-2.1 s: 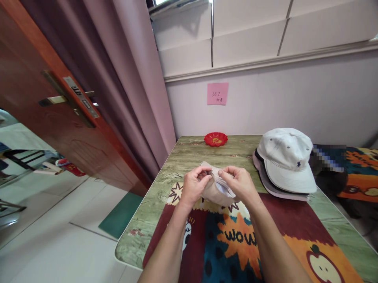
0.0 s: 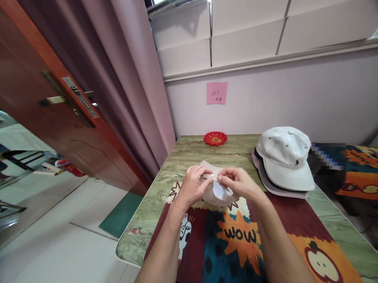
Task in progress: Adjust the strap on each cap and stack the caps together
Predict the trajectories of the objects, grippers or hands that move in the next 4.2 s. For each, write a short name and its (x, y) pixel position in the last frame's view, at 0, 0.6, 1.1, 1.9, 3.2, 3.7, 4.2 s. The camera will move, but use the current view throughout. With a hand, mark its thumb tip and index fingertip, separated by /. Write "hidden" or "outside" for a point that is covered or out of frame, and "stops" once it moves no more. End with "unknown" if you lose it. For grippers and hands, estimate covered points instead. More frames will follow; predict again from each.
left hand: (210, 180)/(212, 177) (214, 178)/(217, 175) (217, 179)/(218, 176) (214, 174)/(213, 174) (212, 177)/(208, 173) (215, 175)/(212, 179) (211, 177)/(209, 174)
right hand: (217, 178)/(219, 183) (218, 176)/(220, 182) (218, 176)/(221, 181) (216, 179)/(217, 181) (216, 174)/(219, 178) (216, 174)/(217, 179) (221, 171)/(219, 175)

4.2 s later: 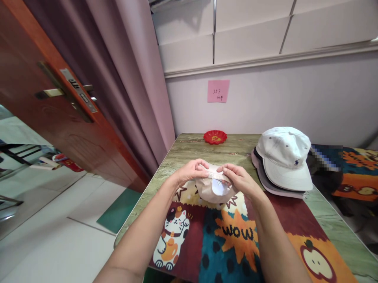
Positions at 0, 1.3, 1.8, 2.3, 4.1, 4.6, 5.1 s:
beige baseball cap: (215, 187) (215, 188) (216, 185) (217, 186) (226, 172) (212, 180) (213, 164)
left hand: (211, 175)/(208, 172) (207, 176)/(207, 177) (205, 169)/(205, 169) (208, 169)/(204, 174) (207, 139)/(216, 145) unknown
right hand: (220, 169)/(218, 174) (232, 170)/(234, 176) (233, 171)/(236, 183) (233, 170)/(239, 183) (240, 139)/(236, 148) (231, 148)/(219, 155) (236, 177)/(232, 171)

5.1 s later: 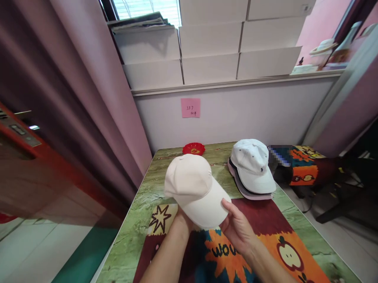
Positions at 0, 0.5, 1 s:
beige baseball cap: (197, 189) (262, 121) (255, 161)
right hand: (220, 199)/(216, 191) (273, 150)/(274, 146) (267, 180)/(271, 182)

